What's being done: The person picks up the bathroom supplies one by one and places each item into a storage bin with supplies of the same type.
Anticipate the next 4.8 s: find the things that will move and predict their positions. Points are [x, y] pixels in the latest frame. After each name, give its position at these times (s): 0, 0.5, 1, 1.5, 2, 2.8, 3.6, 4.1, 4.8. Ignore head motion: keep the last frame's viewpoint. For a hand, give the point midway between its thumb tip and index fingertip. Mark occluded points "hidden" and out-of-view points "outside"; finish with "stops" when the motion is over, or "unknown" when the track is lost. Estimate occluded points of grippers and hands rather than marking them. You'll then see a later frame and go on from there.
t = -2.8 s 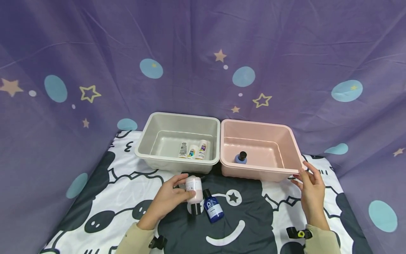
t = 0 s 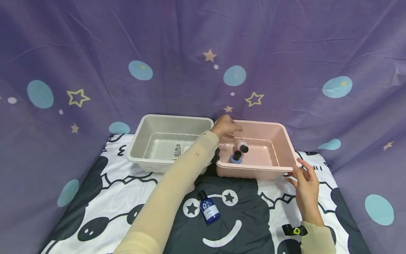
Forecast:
left hand: [234, 130] [237, 119] [221, 126] [193, 149] [183, 169] [173, 180] [177, 187] [179, 190] [176, 184]

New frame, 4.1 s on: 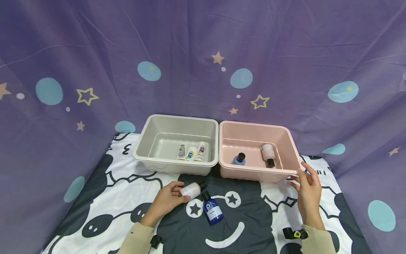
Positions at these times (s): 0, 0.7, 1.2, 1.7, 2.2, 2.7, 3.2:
pale pink bottle with black pump: [192, 190] [192, 188] [199, 187] [211, 179] [224, 157] [243, 133] [259, 124]
left hand: [183, 190] [180, 184] [186, 183] [197, 175] [209, 153] [229, 128] [247, 119]

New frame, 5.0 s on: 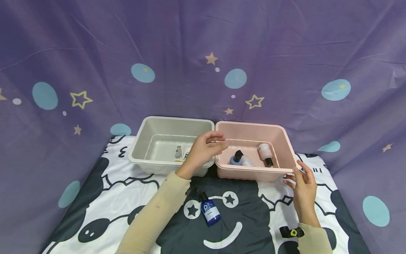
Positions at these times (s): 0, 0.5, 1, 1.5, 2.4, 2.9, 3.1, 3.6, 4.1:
dark blue bottle with white label: [210, 210] [210, 210] [210, 210] [210, 210] [209, 210] [209, 210] [208, 210] [211, 205] [211, 194]
left hand: [221, 140] [203, 169] [197, 191] [201, 199] [204, 198] [203, 201] [203, 201] [204, 196] [205, 183]

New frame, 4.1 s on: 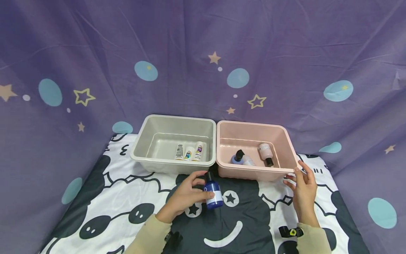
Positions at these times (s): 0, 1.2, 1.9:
dark blue bottle with white label: [213, 193] [243, 129] [254, 130]
left hand: [206, 182] [235, 120] [248, 124]

